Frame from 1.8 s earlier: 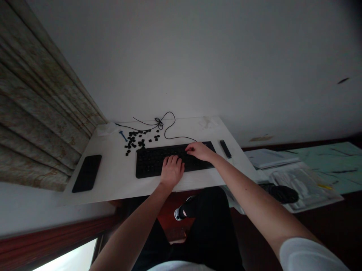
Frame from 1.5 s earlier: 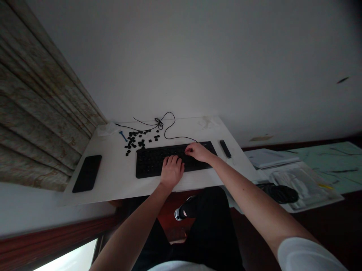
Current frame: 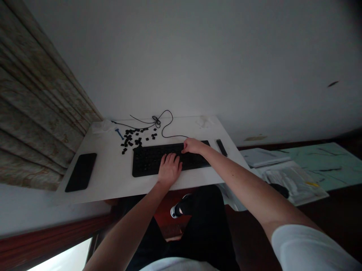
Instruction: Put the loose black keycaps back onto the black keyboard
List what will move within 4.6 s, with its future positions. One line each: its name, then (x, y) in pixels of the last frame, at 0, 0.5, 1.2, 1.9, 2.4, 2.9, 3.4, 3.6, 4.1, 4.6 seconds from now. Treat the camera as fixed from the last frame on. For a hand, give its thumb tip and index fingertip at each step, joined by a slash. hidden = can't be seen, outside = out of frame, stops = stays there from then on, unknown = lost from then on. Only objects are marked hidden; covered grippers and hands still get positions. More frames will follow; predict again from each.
black keycap: hidden hidden hidden hidden (129, 138) (156, 144) (172, 164) (173, 167) (167, 164) (146, 163)
left hand: (181, 163)/(180, 158) (180, 163)/(179, 159) (173, 158)/(174, 154) (130, 145)/(131, 141) (131, 140)/(133, 139) (153, 144)/(157, 144) (169, 162)/(173, 167) (172, 166)/(174, 174) (145, 168)/(147, 164) (137, 170)/(140, 162)
right hand: (182, 154)/(185, 153) (189, 139)/(192, 142) (206, 151)/(205, 151) (205, 151)/(205, 151) (205, 150)/(205, 151) (205, 151)/(205, 151) (181, 166)/(179, 159) (174, 170)/(170, 168) (166, 166)/(164, 167) (146, 164)/(145, 166)

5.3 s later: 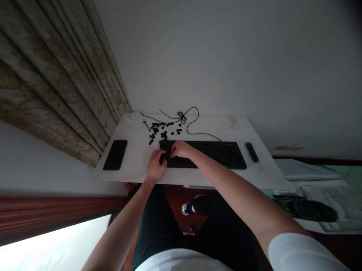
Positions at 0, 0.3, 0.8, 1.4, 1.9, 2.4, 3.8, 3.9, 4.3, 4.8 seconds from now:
black keycap: hidden hidden hidden hidden hidden hidden hidden hidden (157, 134) (173, 137)
left hand: (164, 161)/(167, 153) (163, 160)/(167, 154) (164, 159)/(167, 154) (164, 159)/(167, 154) (165, 160)/(168, 154) (167, 159)/(170, 154) (158, 144)/(162, 143) (159, 144)/(162, 143) (159, 137)/(161, 136) (173, 139)/(173, 135)
right hand: (171, 158)/(171, 157) (172, 158)/(171, 159) (172, 158)/(172, 158) (171, 158)/(171, 158) (171, 158)/(171, 157) (171, 160)/(171, 155) (232, 152)/(232, 152) stops

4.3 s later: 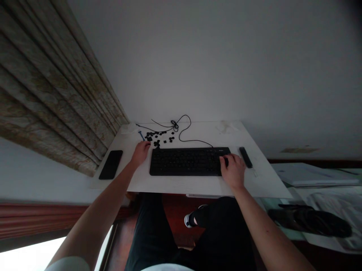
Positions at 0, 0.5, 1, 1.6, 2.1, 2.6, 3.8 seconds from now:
black keycap: (148, 143) (158, 146) (181, 164) (184, 166) (157, 154) (154, 153) hidden
left hand: (150, 146)/(152, 145) (158, 148)/(159, 144) (178, 164)/(179, 162) (167, 166)/(170, 162) (150, 161)/(152, 157) (150, 161)/(152, 157) (152, 157)/(154, 152)
right hand: (221, 158)/(223, 158) (222, 158)/(223, 158) (192, 169)/(191, 166) (184, 167)/(184, 166) (156, 155)/(156, 156) (154, 155)/(155, 156) unknown

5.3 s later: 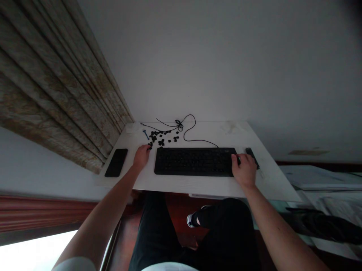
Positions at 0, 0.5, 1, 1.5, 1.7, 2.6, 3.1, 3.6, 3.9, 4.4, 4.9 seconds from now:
black keycap: (149, 148) (150, 147) (156, 148) (173, 154) (181, 159) (196, 165) (202, 166) (229, 158) (228, 151) (239, 151) (242, 154)
left hand: (149, 151)/(152, 148) (149, 150)/(152, 148) (156, 152)/(159, 148) (171, 155)/(169, 152) (178, 160)/(175, 155) (159, 153)/(158, 149) stops
right hand: (233, 156)/(234, 158) (233, 156)/(234, 158) (233, 156)/(234, 158) (206, 162)/(206, 161) (184, 166)/(183, 159) (194, 167)/(196, 165) (200, 169)/(200, 165) (226, 158)/(226, 158) (226, 153)/(225, 153) (239, 153)/(237, 153) (242, 155)/(242, 156)

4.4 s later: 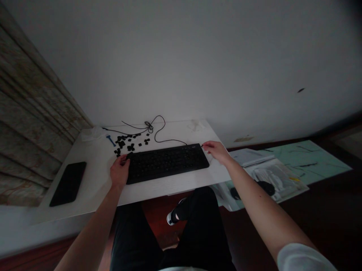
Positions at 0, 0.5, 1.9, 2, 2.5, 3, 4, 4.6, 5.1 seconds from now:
black keycap: (203, 146) (205, 148) (203, 149) (203, 150) (206, 149) (207, 148) (177, 146) (179, 148) (179, 149)
right hand: (202, 147)/(201, 147) (205, 149)/(205, 149) (201, 150)/(201, 149) (202, 150)/(202, 149) (205, 150)/(204, 149) (206, 150)/(206, 148) (177, 149)/(177, 148) stops

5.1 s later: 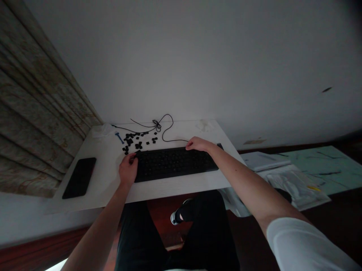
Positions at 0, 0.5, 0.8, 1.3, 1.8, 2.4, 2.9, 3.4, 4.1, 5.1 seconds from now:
black keycap: hidden hidden hidden hidden hidden hidden (147, 139) (166, 134) (199, 161) (205, 155)
left hand: (135, 159)/(136, 154) (136, 159)/(136, 154) (135, 159)/(136, 154) (139, 156)/(138, 150) (164, 147)/(167, 144) (148, 143)/(149, 139) (146, 141)/(148, 141) (164, 136)/(164, 132) (199, 162)/(199, 162) (150, 172)/(152, 165)
right hand: (186, 150)/(186, 150) (186, 151)/(188, 150) (191, 143)/(192, 144) (211, 155)/(209, 157) (210, 154)/(209, 156) (211, 154)/(209, 157) (211, 154)/(210, 157) (210, 154)/(209, 156) (200, 165)/(199, 156) (206, 156)/(205, 154)

